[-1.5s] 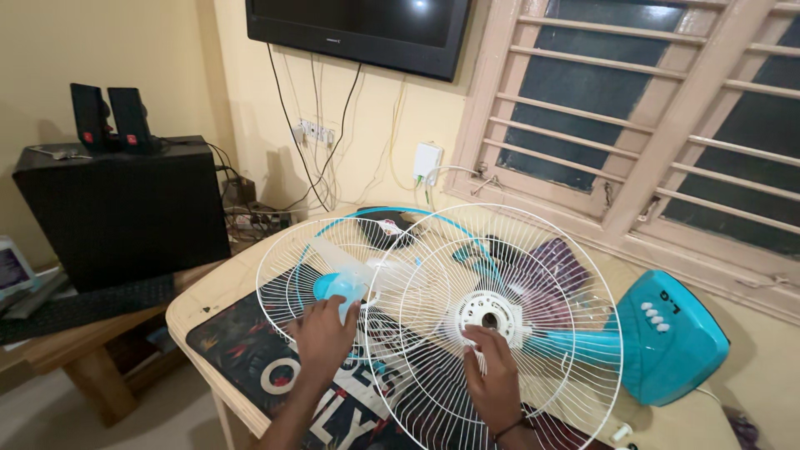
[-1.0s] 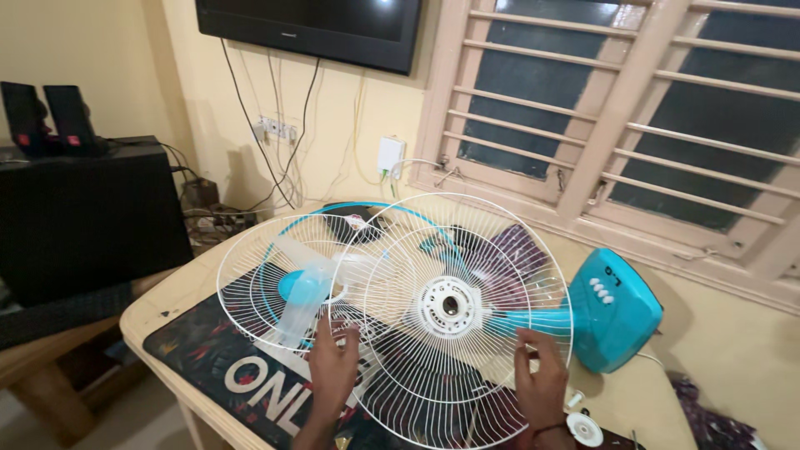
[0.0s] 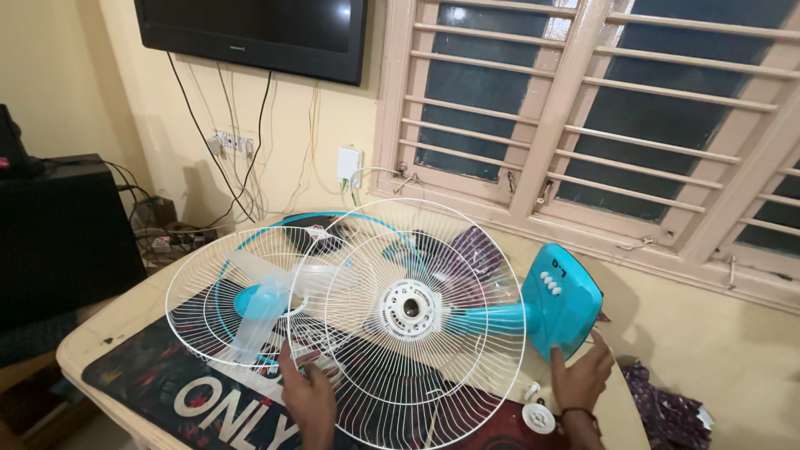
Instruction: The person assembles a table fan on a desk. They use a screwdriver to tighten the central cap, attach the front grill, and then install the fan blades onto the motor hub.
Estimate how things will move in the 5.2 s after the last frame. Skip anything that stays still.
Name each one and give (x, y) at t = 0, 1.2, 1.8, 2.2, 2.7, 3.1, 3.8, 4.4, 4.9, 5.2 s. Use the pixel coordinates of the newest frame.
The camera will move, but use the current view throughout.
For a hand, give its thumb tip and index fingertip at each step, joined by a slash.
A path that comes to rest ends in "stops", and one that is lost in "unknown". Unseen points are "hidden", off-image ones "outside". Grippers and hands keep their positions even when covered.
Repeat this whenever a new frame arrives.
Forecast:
turquoise table fan with white rear grill: (450, 316) (449, 309) stops
left hand: (310, 363)/(287, 338) (295, 324)/(292, 307) (295, 296)/(294, 287) (298, 300)/(296, 297) (301, 318)/(292, 315) (288, 319)/(296, 316) (294, 295)/(301, 298) (306, 283)/(306, 280) (300, 297)/(301, 296) (304, 312)/(287, 305)
right hand: (552, 350)/(593, 332) (583, 303)/(597, 313) (577, 309)/(595, 315) (580, 322)/(598, 323) (579, 320)/(597, 322) (579, 320)/(597, 321) (578, 310)/(599, 319) (578, 310)/(595, 330) (578, 316)/(594, 316) (579, 317)/(594, 317)

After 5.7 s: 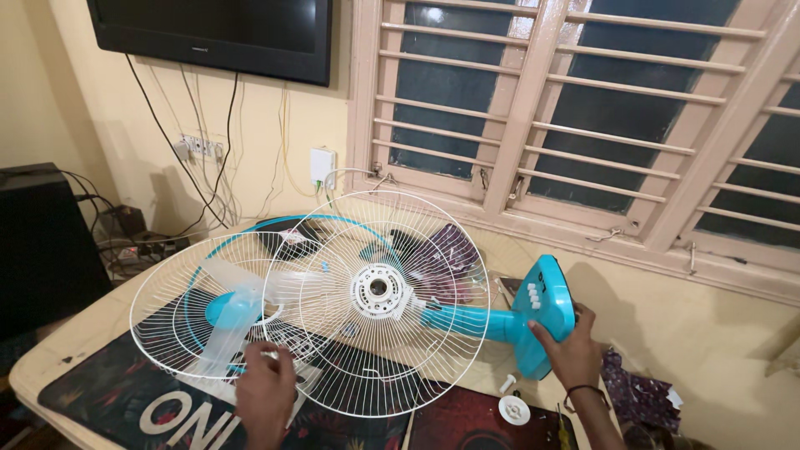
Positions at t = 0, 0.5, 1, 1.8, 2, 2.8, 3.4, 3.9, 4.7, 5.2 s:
turquoise table fan with white rear grill: (421, 310) (424, 308) (420, 308) (421, 306) (418, 305) (442, 307) (451, 307) (457, 299) (451, 297) (443, 301)
left hand: (285, 351)/(271, 352) (321, 379)/(307, 417) (335, 384)/(314, 383) (321, 373)/(310, 375) (321, 377)/(310, 376) (343, 357)/(332, 355) (351, 332)/(345, 333) (360, 305)/(355, 306) (341, 269)/(344, 281) (344, 263)/(339, 265)
right hand: (533, 326)/(577, 311) (521, 351)/(541, 343) (520, 347)/(536, 347) (517, 347)/(536, 353) (515, 346)/(534, 351) (540, 364)/(561, 368) (543, 359)/(567, 359) (542, 356)/(571, 354) (517, 355)/(576, 329) (485, 359)/(537, 327)

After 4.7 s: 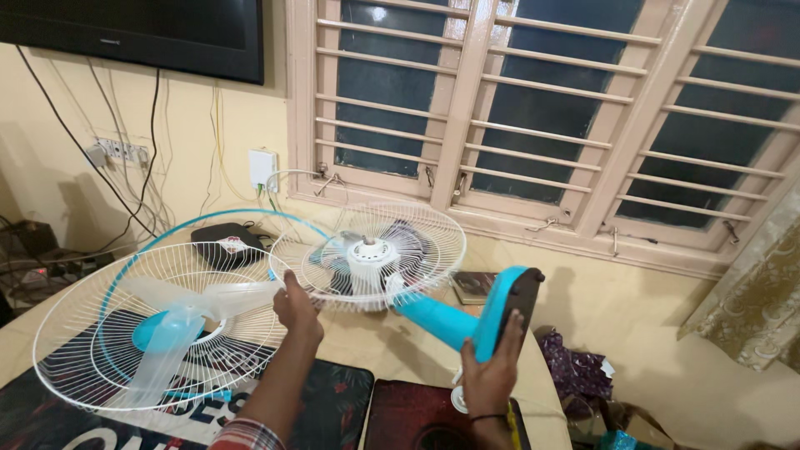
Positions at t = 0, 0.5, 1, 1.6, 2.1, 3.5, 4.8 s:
turquoise table fan with white rear grill: (402, 291) (395, 295) (380, 297) (369, 304) (369, 304) (373, 304) (361, 298)
left hand: (288, 273)/(294, 285) (292, 266)/(287, 269) (271, 277)/(275, 299) (266, 295)/(248, 301) (301, 311)/(258, 313) (363, 364)/(375, 350) (319, 371)/(313, 361)
right hand: (468, 339)/(519, 309) (438, 347)/(484, 311) (396, 362)/(440, 324) (361, 390)/(405, 354) (418, 382)/(450, 353) (497, 347)/(472, 338) (454, 370)/(434, 356)

